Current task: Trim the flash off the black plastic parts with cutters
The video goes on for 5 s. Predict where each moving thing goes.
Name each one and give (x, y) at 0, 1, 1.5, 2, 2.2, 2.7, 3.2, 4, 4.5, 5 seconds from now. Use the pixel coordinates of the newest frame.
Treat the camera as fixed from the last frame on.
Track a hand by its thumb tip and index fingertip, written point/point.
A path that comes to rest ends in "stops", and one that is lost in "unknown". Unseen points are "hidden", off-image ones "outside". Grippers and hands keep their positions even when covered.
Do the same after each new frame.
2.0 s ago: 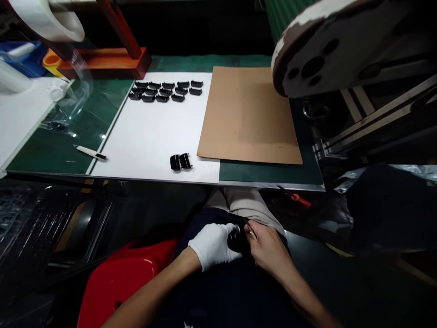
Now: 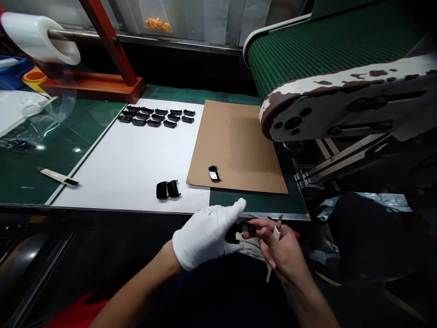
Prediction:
glossy black plastic part: (234, 232) (234, 254) (242, 247) (251, 238) (250, 242) (250, 257) (251, 256) (258, 258) (257, 251) (260, 251)
white-handled trimming knife: (274, 248) (269, 268) (258, 246) (379, 275) (303, 243) hidden hidden (355, 261) (356, 256) (360, 257)
black plastic sprue runner: (250, 229) (243, 249) hidden hidden hidden hidden hidden hidden hidden hidden
left hand: (250, 248)/(246, 200) (237, 264)/(243, 242) (237, 240)/(242, 235) (267, 265)/(258, 214) (273, 274)/(255, 208) (276, 289)/(255, 210) (274, 286)/(257, 209) (280, 281)/(259, 216) (279, 277)/(257, 209) (280, 276)/(260, 209)
right hand: (256, 222)/(246, 224) (242, 247)/(238, 254) (256, 246)/(248, 247) (372, 237)/(359, 238) (307, 240)/(293, 248) outside/(257, 255) (249, 316)/(257, 248) (259, 309)/(270, 250) (256, 302)/(272, 249) (259, 305)/(271, 243)

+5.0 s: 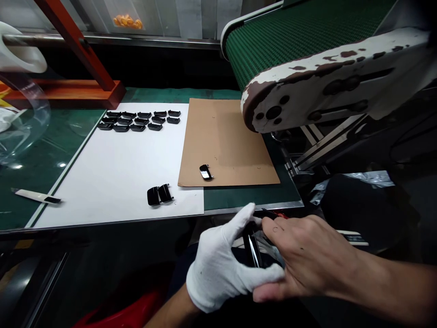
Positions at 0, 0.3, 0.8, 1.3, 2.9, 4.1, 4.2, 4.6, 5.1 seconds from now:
glossy black plastic part: (253, 246) (251, 246) (249, 242) (247, 238) (128, 188) stops
glossy black plastic part: (206, 171) (206, 171) (206, 171) (206, 171) (210, 181) (258, 261) (260, 264) (260, 262) (260, 253)
white-handled trimming knife: (348, 238) (345, 235) (339, 232) (334, 230) (271, 235) hidden hidden (362, 250) (357, 246)
left hand: (276, 268)/(251, 203) (273, 263)/(250, 203) (274, 259)/(247, 202) (274, 255)/(247, 201) (214, 195)/(211, 165) (279, 300)/(253, 207) (281, 300)/(254, 208) (283, 299)/(254, 208) (283, 285)/(252, 206)
right hand: (256, 301)/(266, 235) (254, 297)/(266, 238) (254, 292)/(267, 240) (252, 282)/(266, 242) (273, 232)/(258, 239) outside/(269, 244) outside/(266, 239) (262, 324)/(271, 250) (260, 311)/(269, 243)

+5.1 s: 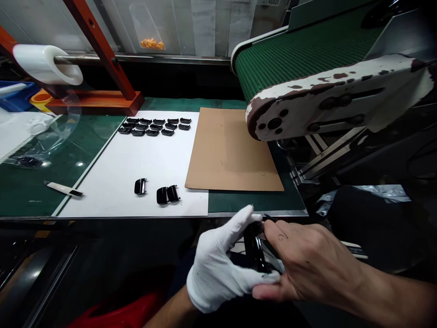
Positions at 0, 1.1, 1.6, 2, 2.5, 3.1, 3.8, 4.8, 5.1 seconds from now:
glossy black plastic part: (255, 247) (249, 235) (243, 230) (232, 228) (230, 236) (229, 239) (235, 238) (187, 235) (182, 246)
white-handled trimming knife: (348, 248) (330, 235) (310, 234) (290, 239) (265, 245) hidden hidden (238, 166) (238, 166)
left hand: (277, 282)/(251, 205) (268, 257)/(247, 200) (260, 249)/(243, 201) (249, 258)/(227, 196) (248, 266)/(226, 202) (249, 267)/(226, 203) (257, 265)/(232, 207) (201, 243)/(186, 207) (196, 254)/(183, 219)
right hand: (253, 298)/(267, 244) (251, 275)/(267, 243) (245, 259)/(258, 243) (229, 263)/(251, 246) (240, 241)/(241, 249) (231, 289)/(255, 251) (230, 282)/(245, 257) unknown

